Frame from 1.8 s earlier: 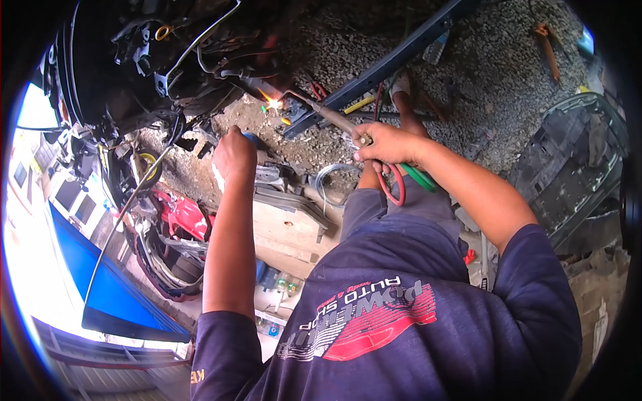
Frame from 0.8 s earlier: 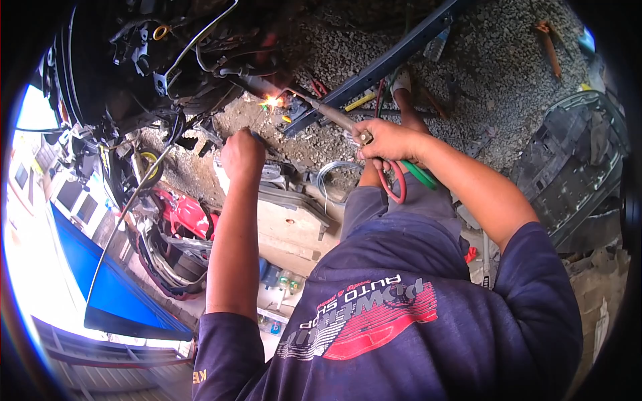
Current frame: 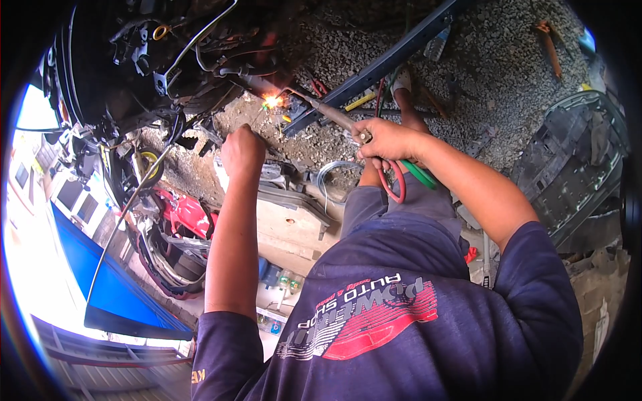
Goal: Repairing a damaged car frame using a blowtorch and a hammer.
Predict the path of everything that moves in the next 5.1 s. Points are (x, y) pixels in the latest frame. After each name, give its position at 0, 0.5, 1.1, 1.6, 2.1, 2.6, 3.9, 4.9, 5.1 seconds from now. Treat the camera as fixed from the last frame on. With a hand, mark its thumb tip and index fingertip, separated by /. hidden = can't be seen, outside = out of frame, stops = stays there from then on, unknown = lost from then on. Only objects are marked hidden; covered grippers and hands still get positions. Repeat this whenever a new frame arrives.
left hand: (251, 137)/(250, 137) (252, 136)/(249, 136) (251, 136)/(250, 134) (254, 136)/(250, 134) (252, 136)/(250, 134) (252, 132)/(250, 134) (255, 130)/(248, 127) (247, 122)/(248, 126) (247, 125)/(246, 125)

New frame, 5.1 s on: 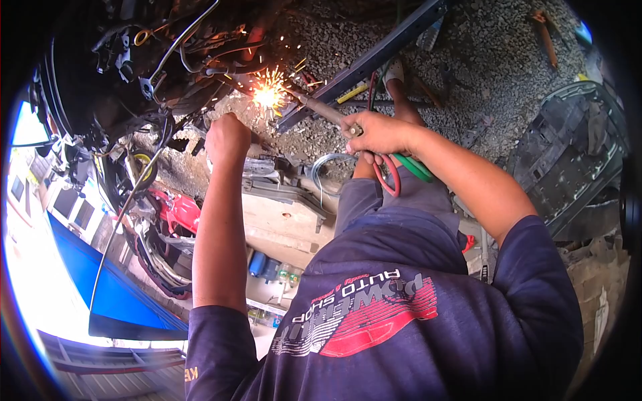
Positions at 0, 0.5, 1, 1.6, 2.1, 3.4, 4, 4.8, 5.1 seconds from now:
right hand: (351, 149)/(348, 140) (354, 152)/(351, 142) (353, 151)/(349, 142) (347, 149)/(347, 141) (348, 150)/(345, 140) (349, 150)/(346, 139) (336, 145)/(337, 137) (340, 146)/(343, 139) (342, 146)/(341, 139)

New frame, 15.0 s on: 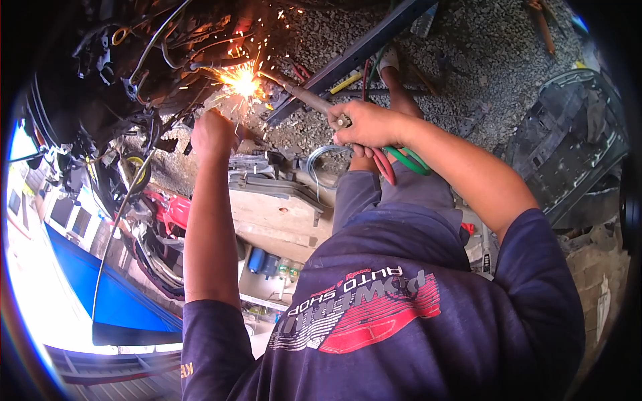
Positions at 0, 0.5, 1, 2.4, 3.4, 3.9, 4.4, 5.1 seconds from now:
gas welding torch with red and green hoses: (316, 102) (316, 103) (317, 103) (333, 109) stops
thin welding filler rod: (229, 99) (229, 100) (231, 99) (237, 111) (241, 106) (242, 105) stops
left hand: (220, 117)/(220, 118) (220, 118)/(220, 120) (222, 116)/(222, 119) (231, 132)/(226, 131) (235, 127)/(230, 127) (233, 124)/(233, 126) stops

